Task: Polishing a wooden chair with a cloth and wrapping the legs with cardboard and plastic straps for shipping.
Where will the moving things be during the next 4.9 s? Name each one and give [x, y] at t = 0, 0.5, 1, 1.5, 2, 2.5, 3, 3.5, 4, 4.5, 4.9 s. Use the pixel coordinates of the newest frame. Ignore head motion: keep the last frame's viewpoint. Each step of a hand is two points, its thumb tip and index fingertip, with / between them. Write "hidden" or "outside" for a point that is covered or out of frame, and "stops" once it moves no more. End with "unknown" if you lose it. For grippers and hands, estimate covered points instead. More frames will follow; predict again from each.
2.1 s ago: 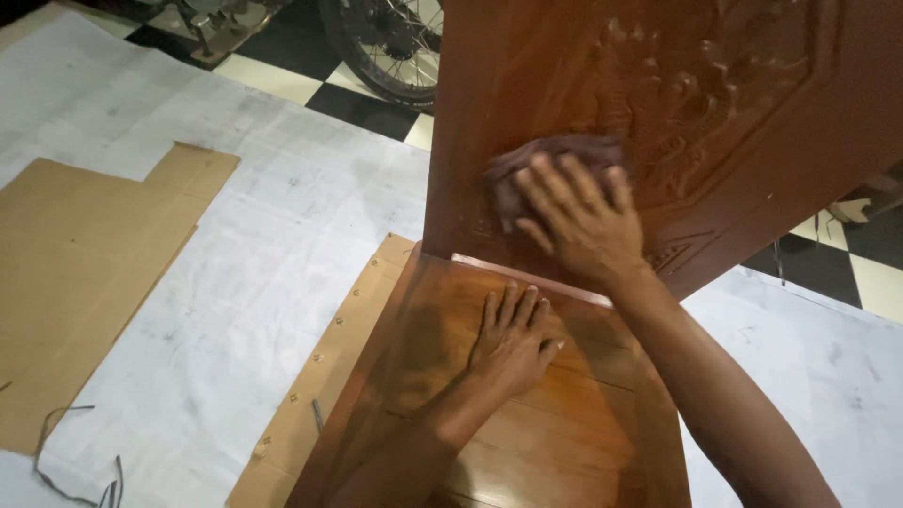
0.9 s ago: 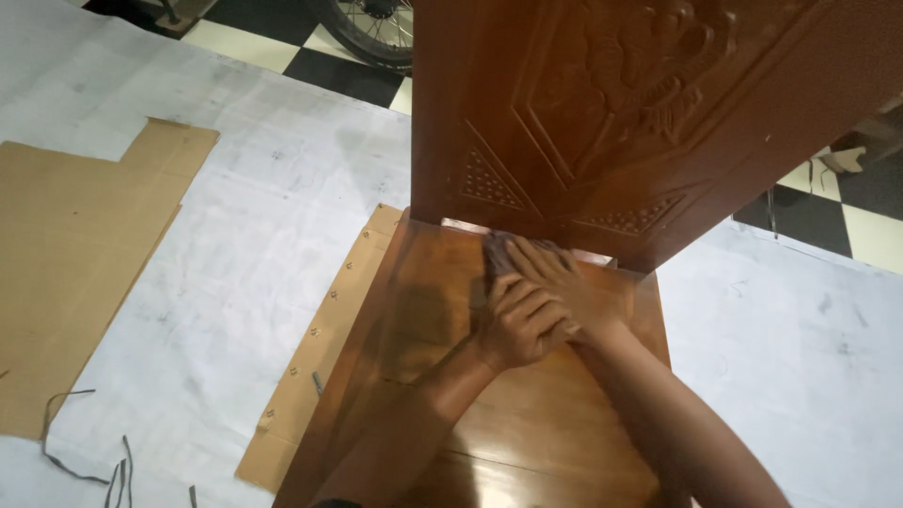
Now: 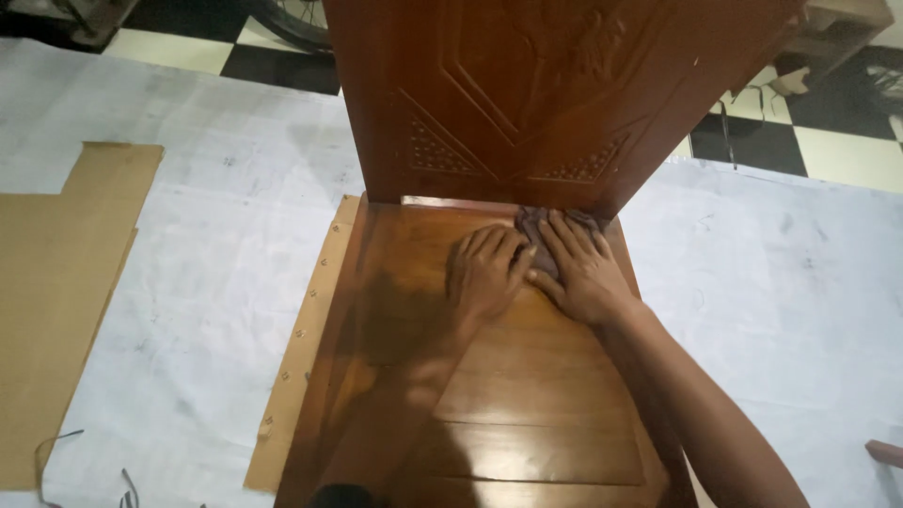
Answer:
dark purple polishing cloth: [550, 234] [508, 221] [371, 242] [468, 229] [579, 280] [519, 255] [304, 313] [497, 276] [557, 328] [525, 370] [426, 294]
left hand: [533, 244]/[524, 241] [539, 258]/[535, 256] [575, 330]/[570, 321] [576, 321]/[576, 310] [509, 295]/[506, 258] [324, 367]/[301, 326] [306, 375]/[263, 339] [317, 375]/[286, 340] [313, 369]/[288, 339] [302, 364]/[281, 339] [280, 358]/[261, 335]
right hand: [531, 276]/[544, 222] [497, 277]/[487, 231] [376, 295]/[354, 257] [469, 279]/[453, 241] [557, 334]/[558, 273] [493, 301]/[497, 244] [302, 376]/[283, 315] [476, 328]/[472, 271] [542, 377]/[534, 317] [523, 432]/[505, 366] [420, 352]/[403, 292]

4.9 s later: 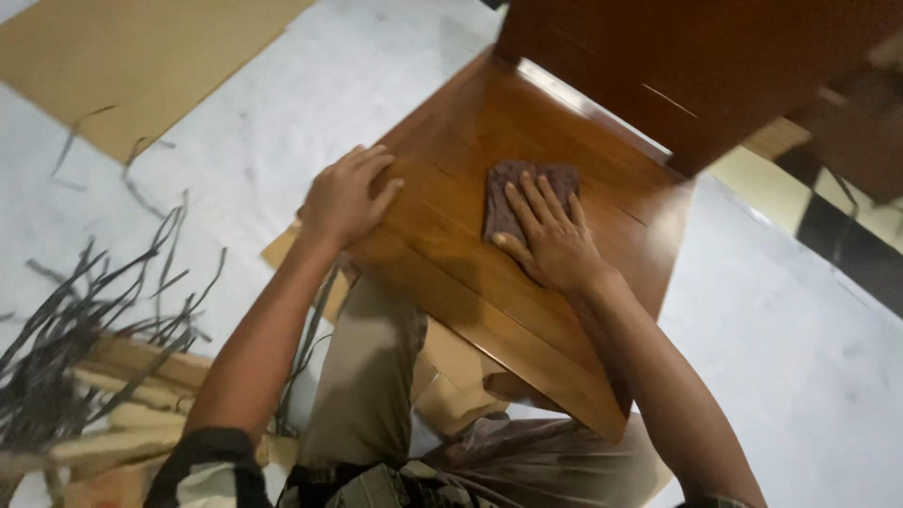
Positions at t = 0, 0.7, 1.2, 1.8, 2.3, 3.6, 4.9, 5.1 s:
dark purple polishing cloth: [529, 198] [397, 174] [504, 247] [647, 369] [672, 422] hidden hidden hidden
carved wooden chair: [536, 212] [536, 212] [536, 212] [536, 212] [536, 212] [548, 185] [460, 117] [460, 117]
left hand: [396, 182]/[391, 158] [337, 143]/[343, 123] [470, 236]/[466, 212] [561, 324]/[565, 296] [559, 358]/[572, 343] [474, 265]/[451, 236] [450, 299]/[445, 296] [431, 326]/[422, 313]
right hand: [500, 240]/[510, 189] [362, 226]/[362, 176] [484, 294]/[491, 242] [602, 406]/[640, 355] [675, 439]/[683, 422] [633, 349]/[670, 323] [498, 302]/[491, 297] [484, 305]/[483, 296]

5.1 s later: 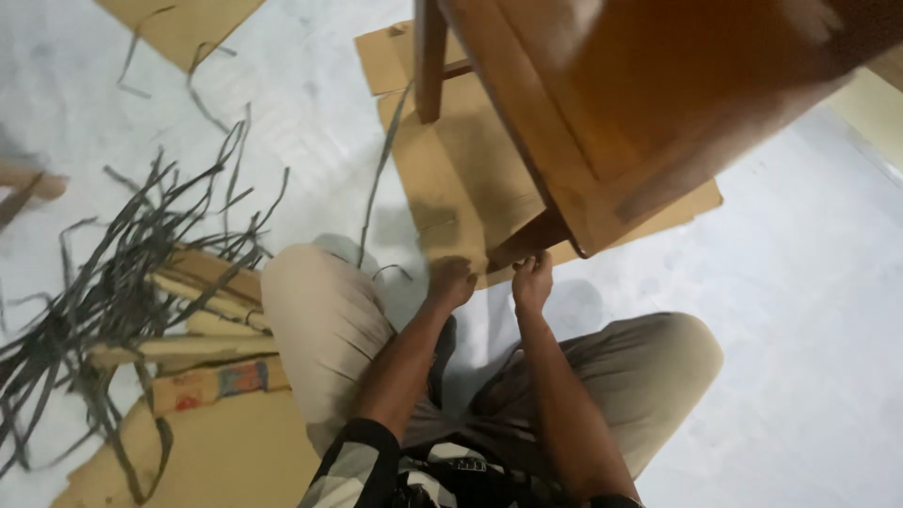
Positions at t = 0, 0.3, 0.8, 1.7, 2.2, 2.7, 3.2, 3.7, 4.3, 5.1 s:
folded brown cardboard sleeve: [219, 275] [219, 275] [219, 275] [211, 276] [208, 281] [257, 235] [386, 218] [410, 216] [512, 238] [526, 215]
left hand: [477, 274]/[469, 260] [466, 281]/[461, 266] [392, 292]/[386, 283] [309, 284]/[297, 278] [298, 279]/[287, 279] [274, 303]/[275, 287] [370, 302]/[373, 293] [419, 292]/[415, 279] [506, 249]/[510, 211] [525, 241]/[521, 195]
right hand: [533, 255]/[533, 247] [506, 268]/[524, 263] [389, 305]/[397, 300] [365, 309]/[368, 301] [368, 302]/[370, 294] [366, 269]/[365, 267] [403, 232]/[407, 217] [425, 273]/[443, 274] [525, 257]/[527, 247] [523, 241]/[551, 218]

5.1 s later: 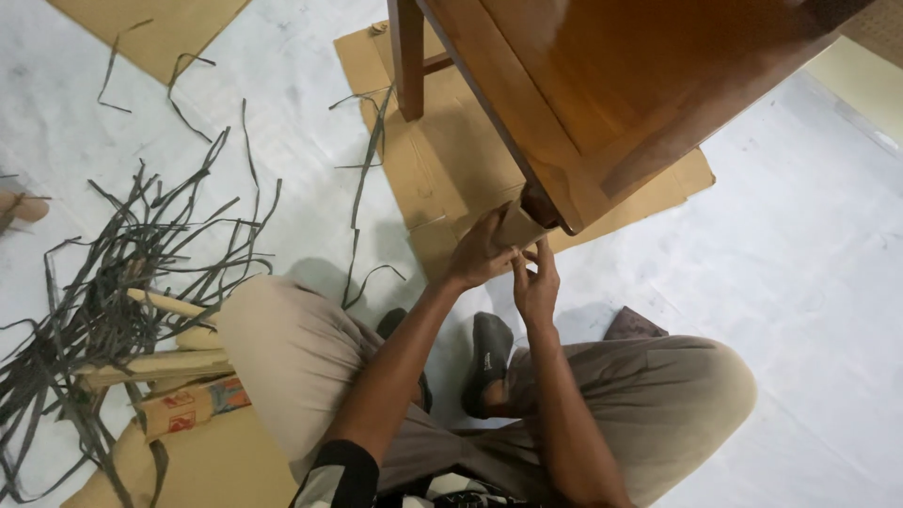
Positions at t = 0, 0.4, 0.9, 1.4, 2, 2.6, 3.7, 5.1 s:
folded brown cardboard sleeve: [516, 229] [518, 227] [518, 229] [514, 233] [474, 212] stops
small bunch of dark plastic straps: hidden hidden hidden hidden hidden hidden [111, 248] [72, 253]
left hand: [517, 254]/[510, 208] [522, 252]/[512, 207] [523, 259]/[520, 209] [500, 258]/[484, 229] [430, 290]/[421, 280] [379, 305]/[368, 297] [271, 270]/[235, 259] [76, 264]/[35, 271]
right hand: [515, 254]/[542, 230] [516, 250]/[537, 233] [513, 249]/[536, 236] [499, 258]/[539, 244] [439, 310]/[454, 300] [393, 345]/[399, 317] [380, 364]/[394, 310] [326, 356]/[319, 299]

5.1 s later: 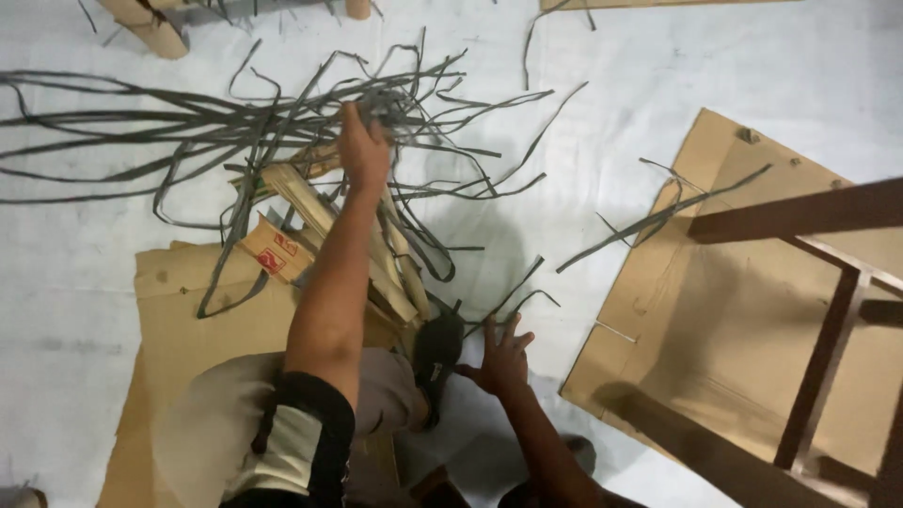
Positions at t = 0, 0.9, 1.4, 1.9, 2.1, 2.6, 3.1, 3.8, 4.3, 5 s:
small bunch of dark plastic straps: [384, 113] [555, 233] [555, 234] [581, 222] stops
long dark plastic strap: hidden hidden hidden [529, 294] [528, 304] [535, 326] [472, 289] [450, 270] stops
thin dark plastic strap: hidden hidden hidden hidden hidden hidden hidden hidden [575, 252] [649, 357]
left hand: [377, 123]/[350, 101] [516, 254]/[523, 238] [504, 257]/[503, 257] [501, 254]/[498, 257] [490, 271]/[491, 270] [517, 274]/[518, 271] [407, 195]/[412, 197] [524, 262]/[526, 252] [586, 241]/[581, 237] [636, 379]/[628, 364]
right hand: [455, 369]/[492, 315] [546, 364]/[566, 348] [548, 363]/[565, 348] [550, 364]/[563, 349] [551, 363]/[561, 349] [528, 343]/[531, 333] [513, 355]/[516, 357] [492, 394]/[504, 386] [554, 359]/[553, 356] [677, 355]/[663, 351]

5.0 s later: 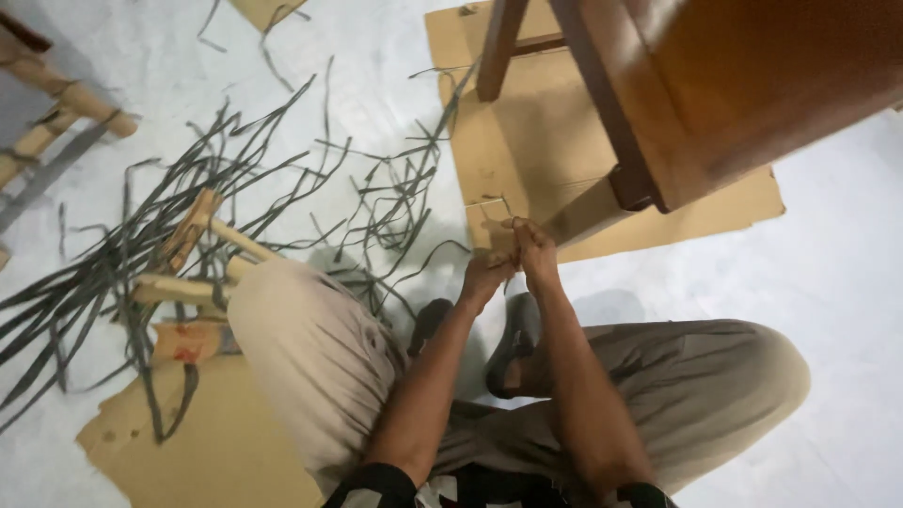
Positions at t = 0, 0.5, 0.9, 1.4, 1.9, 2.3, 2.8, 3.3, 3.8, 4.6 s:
folded brown cardboard sleeve: [581, 214] [612, 212] [614, 204] [618, 210] [610, 214] [617, 211] [613, 209] [630, 198] stops
thin dark plastic strap: [511, 240] [613, 260] [671, 217] [628, 228] [634, 223] [632, 223] [605, 189] [625, 217] [630, 224] [617, 235]
left hand: [520, 262]/[512, 257] [619, 243]/[601, 182] [646, 217]/[618, 172] [632, 239]/[631, 187] [627, 190]/[640, 177] [614, 168]/[610, 159] [572, 178]/[580, 184] [594, 214]/[595, 219] [604, 227]/[599, 228] [615, 239]/[609, 238]
right hand: [516, 222]/[509, 227] [613, 263]/[611, 268] [679, 222]/[673, 224] [614, 226]/[635, 237] [614, 223]/[630, 206] [609, 215]/[631, 212] [610, 209]/[644, 213] [614, 209]/[639, 210] [633, 234]/[627, 237] [601, 258]/[593, 269]

